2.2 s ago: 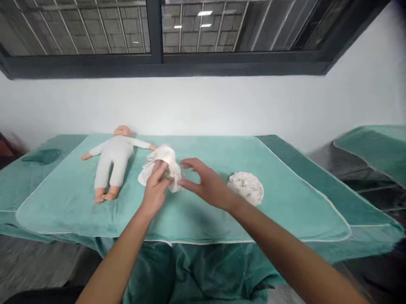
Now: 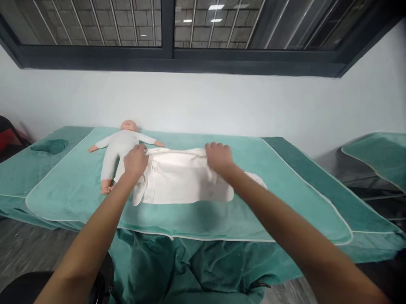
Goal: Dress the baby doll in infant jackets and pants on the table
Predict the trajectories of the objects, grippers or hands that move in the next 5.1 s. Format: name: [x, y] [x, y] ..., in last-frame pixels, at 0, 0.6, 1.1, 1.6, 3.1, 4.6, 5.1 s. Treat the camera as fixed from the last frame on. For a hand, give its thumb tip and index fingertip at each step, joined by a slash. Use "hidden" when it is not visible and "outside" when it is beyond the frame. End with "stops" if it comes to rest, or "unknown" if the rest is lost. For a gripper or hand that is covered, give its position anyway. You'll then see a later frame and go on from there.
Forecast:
white infant jacket: [181, 176] [178, 170] [180, 164] [177, 166] [176, 169] [155, 169] [155, 169]
baby doll: [121, 146] [121, 146] [121, 146] [121, 146] [121, 146] [174, 159] [183, 164]
left hand: [147, 156]/[147, 151] [162, 162]/[164, 155] [168, 157]/[166, 155] [168, 164]/[169, 158] [160, 172]/[162, 171] unknown
right hand: [210, 156]/[205, 152] [193, 162]/[192, 154] [191, 157]/[192, 153] [184, 162]/[182, 159] [192, 171]/[193, 170] [169, 130]/[173, 136] [191, 153]/[193, 146]

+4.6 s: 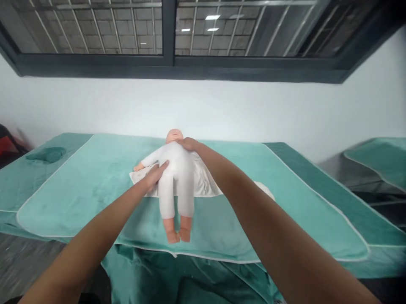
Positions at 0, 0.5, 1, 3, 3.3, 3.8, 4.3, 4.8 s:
white infant jacket: [200, 182] [200, 182] [200, 182] [200, 182] [200, 182] [200, 182] [200, 182] [152, 182]
baby doll: [176, 167] [185, 173] [186, 173] [187, 172] [187, 172] [187, 171] [188, 172] [190, 172]
right hand: [171, 138]/[175, 143] [193, 161]/[195, 154] [198, 167]/[197, 158] [205, 174]/[203, 170] [205, 176]/[203, 172] [205, 174]/[202, 169] [166, 165]/[162, 159] [163, 160]/[162, 156]

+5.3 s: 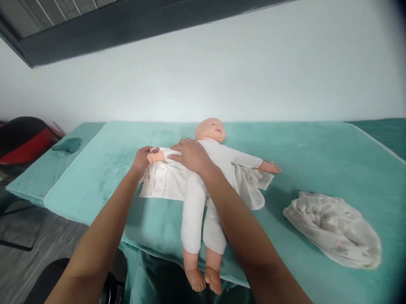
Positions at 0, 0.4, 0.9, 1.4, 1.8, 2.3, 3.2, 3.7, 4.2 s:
white infant jacket: [170, 179] [170, 182] [172, 178] [171, 169] [171, 162] [173, 159] [170, 159] [218, 189] [216, 189]
baby doll: [209, 169] [208, 172] [203, 170] [191, 167] [192, 170] [192, 170] [193, 170] [186, 170] [185, 168]
left hand: [160, 151]/[157, 154] [179, 144]/[177, 148] [176, 140]/[177, 144] unknown
right hand: [169, 156]/[171, 153] [177, 154]/[175, 153] [226, 153]/[228, 149] [207, 160]/[209, 144] [218, 151]/[216, 147] [208, 159]/[203, 159] [215, 152]/[215, 165] [197, 165]/[201, 168] [196, 165]/[201, 168]

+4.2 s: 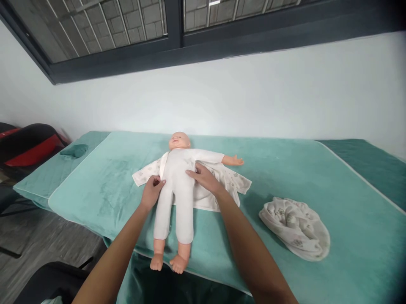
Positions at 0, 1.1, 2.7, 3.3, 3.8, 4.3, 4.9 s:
white infant jacket: [204, 193] [180, 174] hidden [205, 185] [204, 183] [203, 181] [203, 179]
baby doll: [178, 173] [186, 174] [186, 178] [182, 174] stops
left hand: [164, 181]/[161, 182] [187, 169]/[187, 169] [207, 164]/[209, 161] [201, 157]/[201, 152] [200, 158]/[201, 153] [193, 154]/[206, 151] [201, 162]/[205, 151]
right hand: [187, 170]/[192, 173] [197, 164]/[196, 169] unknown

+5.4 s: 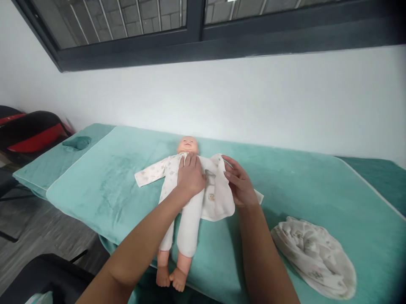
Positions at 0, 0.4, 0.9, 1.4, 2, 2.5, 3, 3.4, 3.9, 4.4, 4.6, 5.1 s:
white infant jacket: [208, 186] [198, 183] [175, 182] [168, 183] [175, 184] [168, 181] [178, 181] [184, 182] [185, 182] [188, 178] [187, 180] [184, 181]
left hand: [204, 173]/[199, 159] [200, 178]/[201, 174] [200, 180]/[201, 171] [181, 177]/[185, 167] [173, 174]/[178, 169] [159, 178]/[161, 169] [142, 170]/[143, 161] [136, 170]/[139, 161] [136, 169]/[138, 162] [136, 170]/[138, 161] [133, 170]/[133, 158] [139, 172]/[143, 169]
right hand: [224, 173]/[223, 158] [224, 179]/[227, 169] [204, 193]/[217, 203] [182, 179]/[183, 176] [188, 161]/[191, 166] [184, 193]/[183, 175] [201, 211]/[197, 204] [234, 189]/[243, 182] [250, 177]/[248, 172] [222, 194]/[218, 190] [222, 181]/[219, 179] [209, 174]/[207, 178]

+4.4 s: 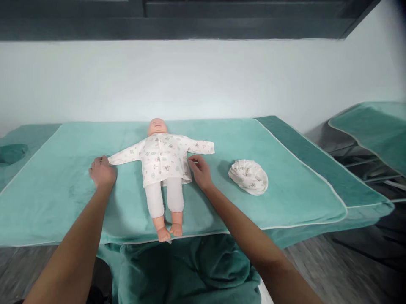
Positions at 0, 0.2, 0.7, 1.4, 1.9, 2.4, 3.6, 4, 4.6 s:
white infant jacket: [164, 159] [164, 160] [162, 159] [163, 148] [152, 150] stops
baby doll: [162, 160] [162, 160] [162, 160] [163, 150] [155, 153] stops
white patterned infant pants: [249, 177] [249, 177] [249, 177] [249, 177] [249, 177] [244, 179] [174, 171] [170, 161] [143, 199]
left hand: [108, 166]/[107, 157] [105, 167]/[100, 154] [113, 167]/[117, 163] [146, 154]/[144, 148] [144, 156]/[145, 156] [146, 185]/[145, 176] [146, 179]/[145, 172] unknown
right hand: [194, 160]/[191, 159] [192, 150]/[190, 149] [180, 148]/[180, 153] [178, 149]/[176, 148] [181, 160]/[177, 157] [249, 175]/[257, 180] [172, 134]/[175, 135] [178, 69]/[180, 82] [201, 174]/[192, 174]

